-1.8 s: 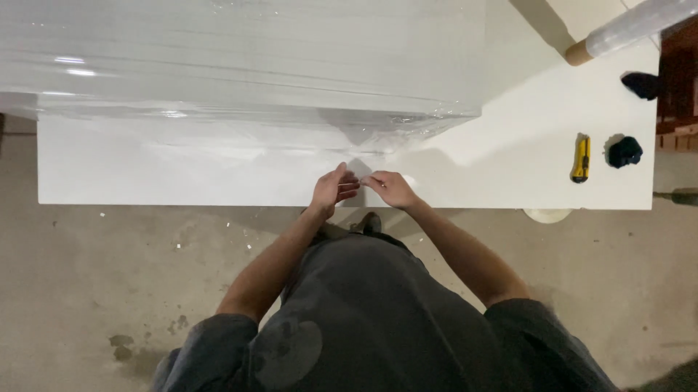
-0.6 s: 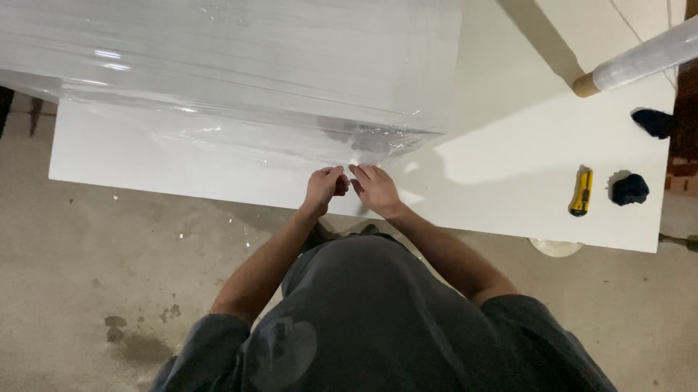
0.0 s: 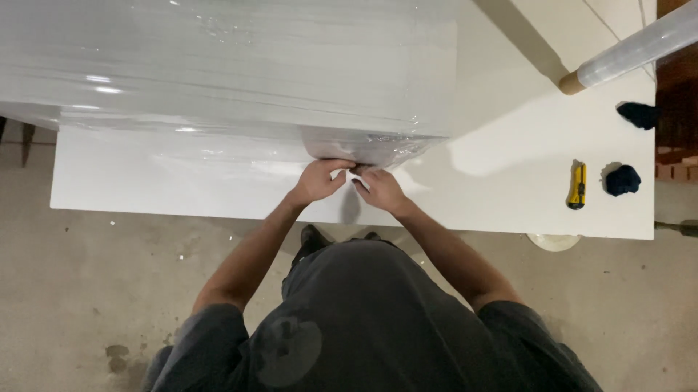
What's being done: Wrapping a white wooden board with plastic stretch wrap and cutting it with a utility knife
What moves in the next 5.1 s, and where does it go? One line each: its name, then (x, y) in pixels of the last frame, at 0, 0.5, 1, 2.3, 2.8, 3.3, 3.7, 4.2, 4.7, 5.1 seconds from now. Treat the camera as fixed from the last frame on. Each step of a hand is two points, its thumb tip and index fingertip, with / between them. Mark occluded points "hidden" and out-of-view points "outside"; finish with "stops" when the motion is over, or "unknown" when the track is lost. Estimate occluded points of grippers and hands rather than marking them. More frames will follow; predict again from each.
left hand: (343, 175)/(353, 166) (290, 169)/(291, 166) (290, 170)/(289, 166) (161, 166)/(158, 164) (52, 168)/(73, 157) (65, 136)/(72, 130) (93, 158)/(93, 143) (342, 175)/(362, 149) (161, 158)/(197, 137) outside/(22, 130)
right hand: (353, 184)/(354, 174) (362, 193)/(365, 186) (361, 185)/(377, 184) (166, 172)/(179, 164) (1, 151)/outside (369, 178)/(350, 177) (412, 150)/(412, 137) (370, 169)/(383, 165) (318, 172)/(317, 156) (138, 158)/(149, 140)

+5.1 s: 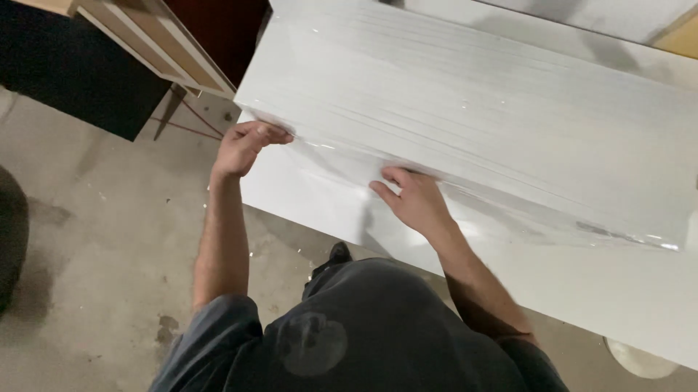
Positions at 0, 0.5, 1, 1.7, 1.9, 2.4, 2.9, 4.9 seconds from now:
white wooden cabinet wrapped in stretch film: (469, 120) (469, 120) (469, 120) (447, 113) (475, 113) (588, 127) (647, 127) (543, 79)
left hand: (269, 130)/(281, 137) (306, 164)/(317, 163) (301, 170)/(308, 163) (235, 118)/(221, 117) (261, 88)/(245, 85) outside outside unknown
right hand: (372, 185)/(379, 171) (325, 185)/(324, 174) (508, 241)/(506, 235) outside outside outside outside outside

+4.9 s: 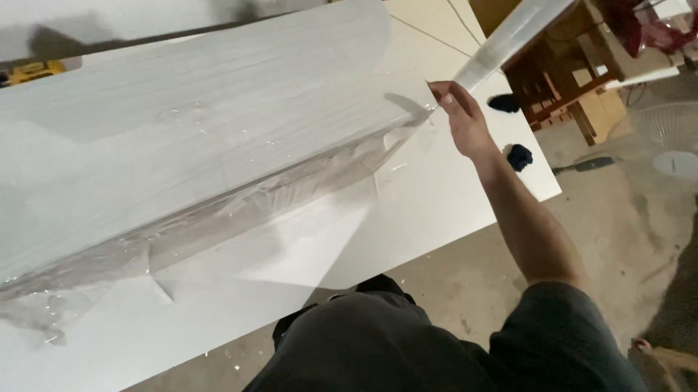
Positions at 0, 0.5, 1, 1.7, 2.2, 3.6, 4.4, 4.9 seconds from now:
white wooden cabinet wrapped in stretch film: (207, 136) (260, 145) stops
right hand: (445, 92)/(433, 84) (438, 140)/(446, 139) (443, 158)/(450, 158) (431, 149)/(446, 143) (444, 138)/(456, 146) (441, 145)/(451, 149) (404, 173)/(411, 174) (377, 160)/(383, 157)

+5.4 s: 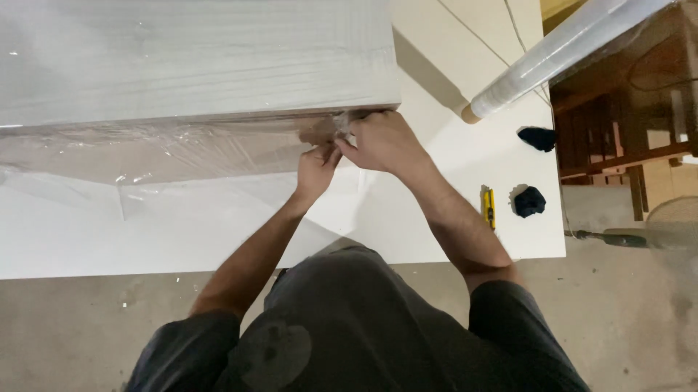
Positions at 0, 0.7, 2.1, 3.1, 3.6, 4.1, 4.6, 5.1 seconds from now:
left hand: (340, 147)/(333, 162) (337, 165)/(325, 175) (351, 191)/(344, 192) (331, 172)/(328, 172) (148, 208)/(112, 229) (91, 204)/(93, 206) (86, 207)/(87, 205) (84, 209)/(90, 209)
right hand: (340, 144)/(360, 141) (357, 173)/(360, 177) (356, 190)/(350, 184) (341, 170)/(343, 169) (339, 169)/(337, 166) (332, 168)/(329, 165) (275, 175)/(271, 172) (178, 192)/(173, 187)

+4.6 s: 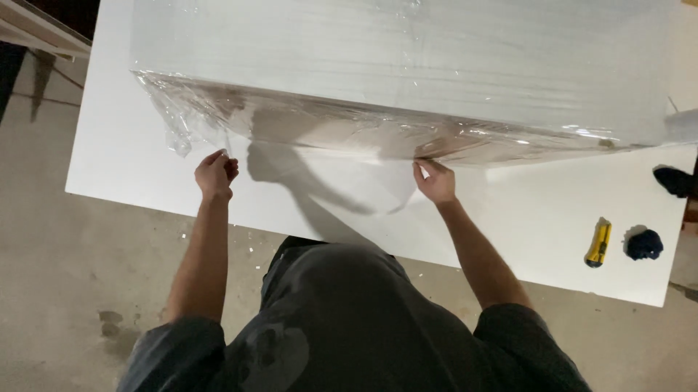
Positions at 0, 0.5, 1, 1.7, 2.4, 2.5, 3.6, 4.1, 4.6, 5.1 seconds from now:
left hand: (226, 155)/(224, 153) (225, 157)/(227, 157) (218, 167)/(201, 145) (221, 160)/(218, 161) (288, 151)/(281, 145) (293, 158)/(287, 149) (199, 140)/(203, 130) (200, 140)/(205, 132) (229, 132)/(243, 125) (235, 116)/(249, 125)
right hand: (415, 164)/(413, 161) (320, 161)/(316, 155) (263, 151)/(270, 150) (255, 154)/(246, 138) (262, 177)/(266, 173) (261, 173)/(263, 169) (237, 135)/(228, 133) (216, 107)/(204, 99) (195, 96)/(197, 93) (170, 146)/(167, 138)

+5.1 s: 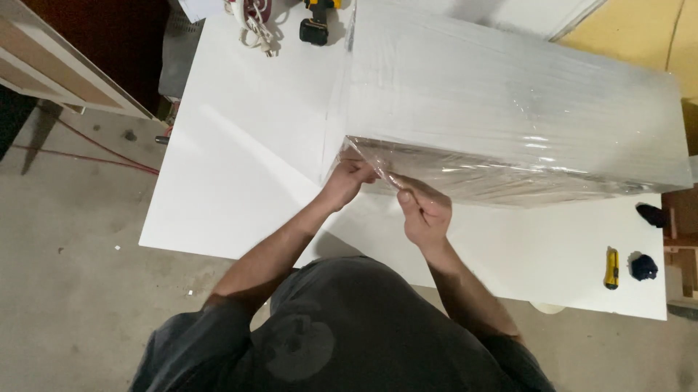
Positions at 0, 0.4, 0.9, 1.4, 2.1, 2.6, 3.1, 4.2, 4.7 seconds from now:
white wooden cabinet wrapped in stretch film: (513, 111) (513, 111) (513, 111) (513, 111) (513, 111) (513, 111) (513, 111) (513, 111) (559, 134)
left hand: (383, 165)/(387, 172) (394, 167)/(381, 162) (351, 174)/(355, 174) (372, 162)/(337, 178) (365, 152)/(372, 150) (348, 148)/(352, 152) (334, 135)/(335, 153) (340, 149)/(333, 177) (344, 163)/(334, 139)
right hand: (401, 188)/(391, 182) (380, 202)/(370, 205) (372, 195)/(358, 204) (360, 181)/(354, 198) (377, 159)/(375, 149) (473, 177)/(469, 171) (619, 206)/(603, 202) (594, 214)/(593, 214) (675, 199)/(686, 188)

